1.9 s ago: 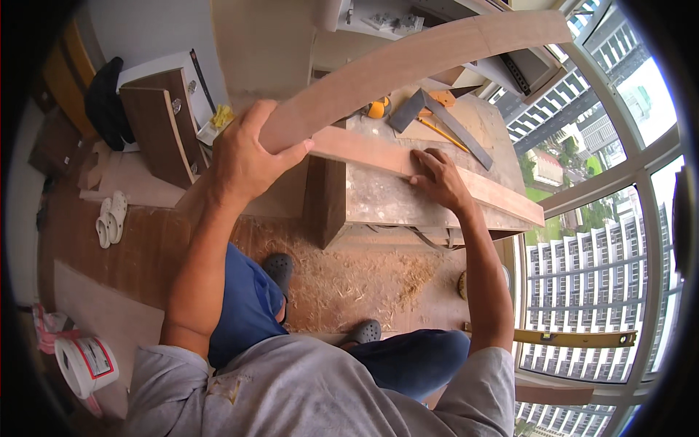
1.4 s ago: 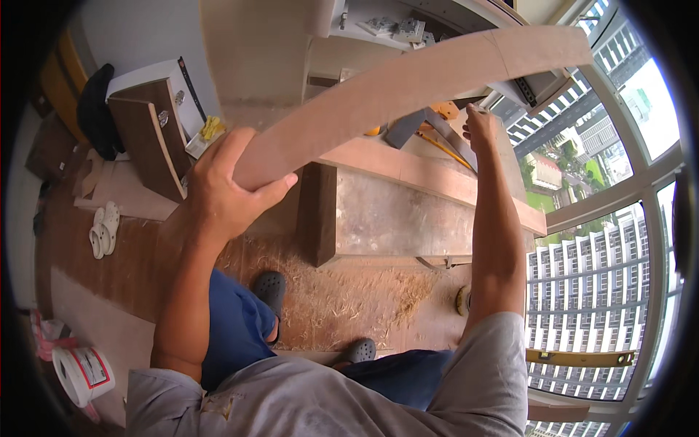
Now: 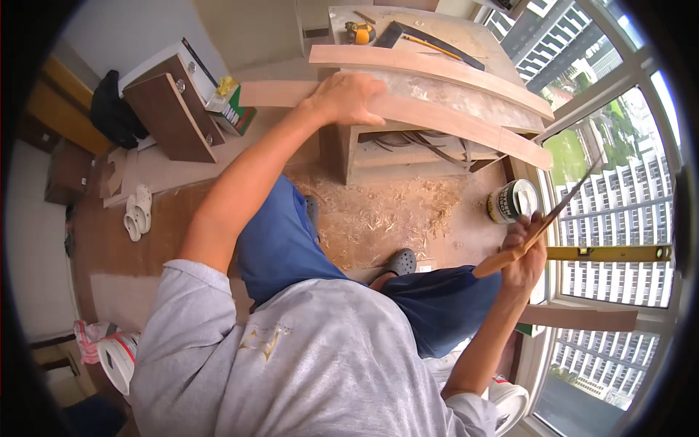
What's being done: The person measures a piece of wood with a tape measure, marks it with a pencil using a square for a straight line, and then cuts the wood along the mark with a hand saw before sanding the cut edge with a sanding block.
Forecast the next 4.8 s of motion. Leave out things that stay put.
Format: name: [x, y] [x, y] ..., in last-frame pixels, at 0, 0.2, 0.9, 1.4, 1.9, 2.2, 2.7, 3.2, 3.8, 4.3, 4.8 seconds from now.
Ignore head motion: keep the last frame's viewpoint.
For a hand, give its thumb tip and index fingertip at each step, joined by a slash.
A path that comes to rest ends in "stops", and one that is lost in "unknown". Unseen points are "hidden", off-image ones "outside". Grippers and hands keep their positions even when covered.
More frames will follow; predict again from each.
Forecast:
long wooden strip with pencil marks: [399, 109] [403, 106] [404, 105] [317, 121] [307, 124] stops
hand saw with wooden handle: [535, 235] [536, 208] [504, 196] [442, 149] [377, 152] [367, 161] [355, 155] [362, 164] [358, 165] [365, 178] [344, 151]
left hand: [381, 119]/[378, 90] [378, 115]/[375, 89] [408, 125]/[399, 89] [335, 114]/[312, 113] [316, 103]/[302, 116] [319, 101]/[307, 116] stops
right hand: [545, 225]/[541, 212] [561, 203]/[542, 183] [477, 228]/[473, 227] [439, 202]/[437, 191] [390, 209]/[397, 172] [385, 209]/[392, 175] [375, 200]/[380, 169] [388, 210]/[389, 181] [380, 215]/[387, 181] [387, 230]/[395, 195] [371, 199]/[376, 169]

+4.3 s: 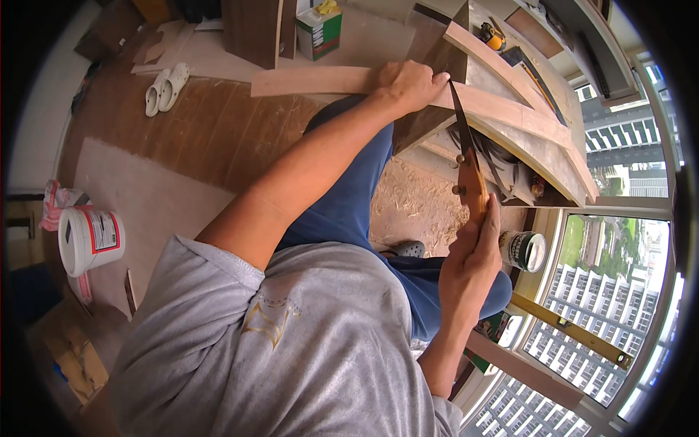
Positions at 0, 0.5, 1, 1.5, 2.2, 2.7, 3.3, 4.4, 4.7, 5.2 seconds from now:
long wooden strip with pencil marks: [417, 88] [419, 89] [420, 91] [425, 95] [419, 91] [421, 91] [419, 94] [417, 92] [427, 97] [427, 99]
hand saw with wooden handle: [469, 162] [467, 129] [467, 101] [465, 96] [463, 134] [461, 114] [457, 95] [453, 189] [463, 107] [461, 98]
left hand: [448, 75]/[424, 82] [449, 77]/[425, 83] [451, 78]/[428, 84] [451, 79]/[429, 86] [447, 75]/[424, 83] [448, 81]/[425, 87] [441, 94]/[424, 77] [428, 103]/[421, 78] stops
right hand: [472, 217]/[490, 191] [476, 183]/[489, 161] [471, 143]/[479, 128] [470, 132]/[479, 120] [465, 181]/[476, 166] [458, 163]/[468, 157] [452, 126]/[462, 131] [445, 222]/[455, 217] [456, 146]/[465, 148] [459, 127]/[466, 134]

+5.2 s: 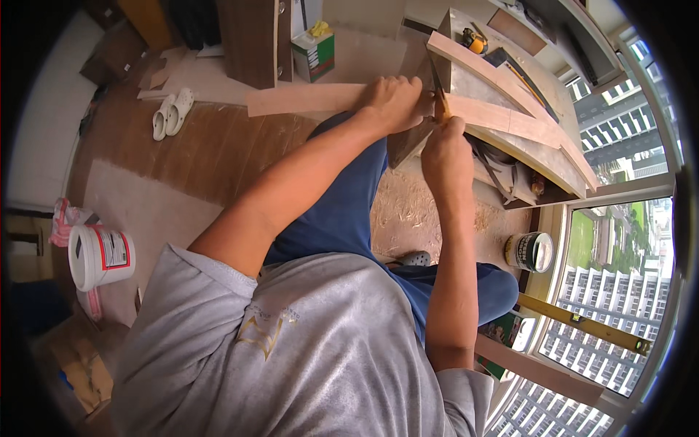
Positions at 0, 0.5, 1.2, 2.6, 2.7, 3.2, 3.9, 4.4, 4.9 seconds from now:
hand saw with wooden handle: [440, 96] [443, 101] [440, 93] [445, 185] [441, 161] [445, 184] [444, 110] [437, 153] [447, 183]
right hand: [441, 124]/[450, 130] [440, 140]/[449, 143] [444, 118]/[450, 124] [441, 223]/[450, 219] [441, 201]/[448, 199] [441, 222]/[446, 218] [438, 158]/[446, 164] [438, 196]/[445, 193] [446, 219]/[451, 221]

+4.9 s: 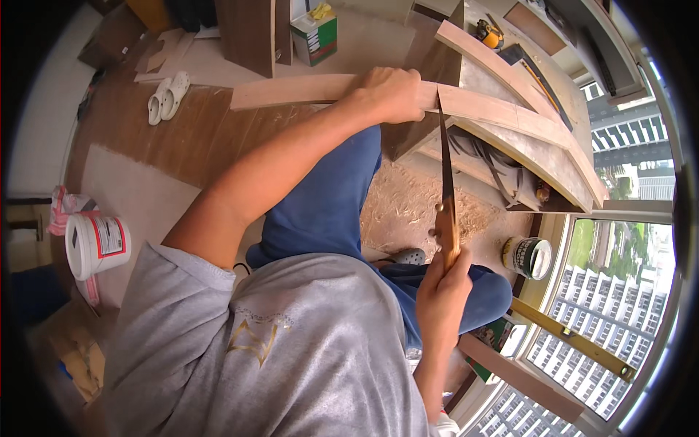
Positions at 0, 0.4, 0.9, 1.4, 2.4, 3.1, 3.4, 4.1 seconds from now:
long wooden strip with pencil marks: [408, 94] [419, 92] [427, 91] [425, 93] [418, 91] [428, 95] [431, 94] [425, 96]
hand saw with wooden handle: [448, 197] [460, 110] [471, 112] [464, 100] [471, 162] [469, 112] stops
left hand: [415, 108]/[404, 85] [425, 108]/[416, 83] [431, 104]/[428, 86] [429, 100]/[427, 81] [424, 98]/[424, 82] [431, 102]/[429, 84] stops
right hand: [443, 236]/[448, 237] [461, 136]/[470, 142] [480, 153]/[491, 134] [467, 136]/[475, 131] [477, 208]/[488, 193] [471, 152]/[479, 151] [472, 147]/[481, 146] [470, 156]/[479, 152]

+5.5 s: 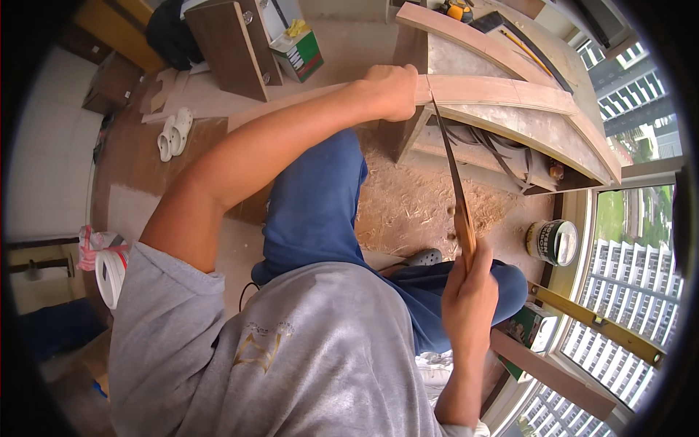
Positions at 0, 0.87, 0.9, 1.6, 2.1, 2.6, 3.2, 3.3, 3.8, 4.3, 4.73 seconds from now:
hand saw with wooden handle: [460, 202] [435, 112] [439, 126] [456, 199] [447, 153] [442, 116] [444, 132] [448, 175] [438, 110] [460, 192] [451, 178]
right hand: [458, 241]/[470, 223] [444, 152]/[454, 151] [447, 174]/[457, 169] [457, 243]/[468, 227] [452, 200]/[461, 194] [449, 163]/[459, 163] [450, 172]/[461, 172] [451, 220]/[462, 214] [441, 142]/[454, 143] [461, 232]/[471, 227] [457, 216]/[467, 214]

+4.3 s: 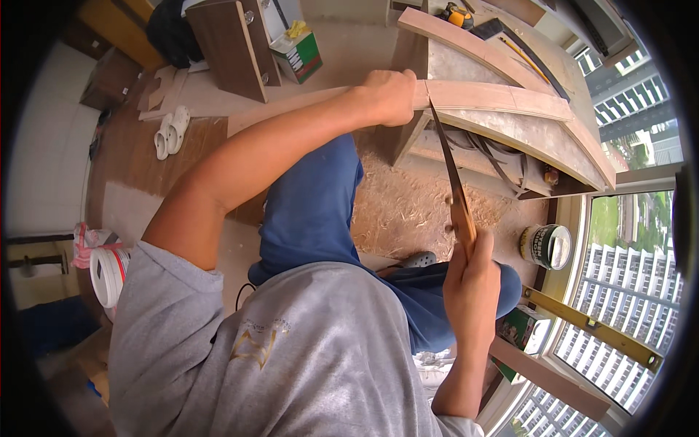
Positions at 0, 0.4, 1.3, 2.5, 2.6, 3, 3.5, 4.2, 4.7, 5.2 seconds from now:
hand saw with wooden handle: [458, 197] [449, 182] [438, 109] [436, 107] [441, 138] [437, 105] [443, 124] [435, 108] [439, 115] [443, 124]
right hand: [457, 235]/[468, 231] [454, 220]/[464, 217] [447, 141]/[457, 144] [443, 140]/[453, 141] [450, 181]/[461, 178] [444, 132]/[455, 132] [447, 167]/[457, 164] [442, 138]/[452, 140] [444, 150]/[456, 150] [446, 168]/[457, 170]

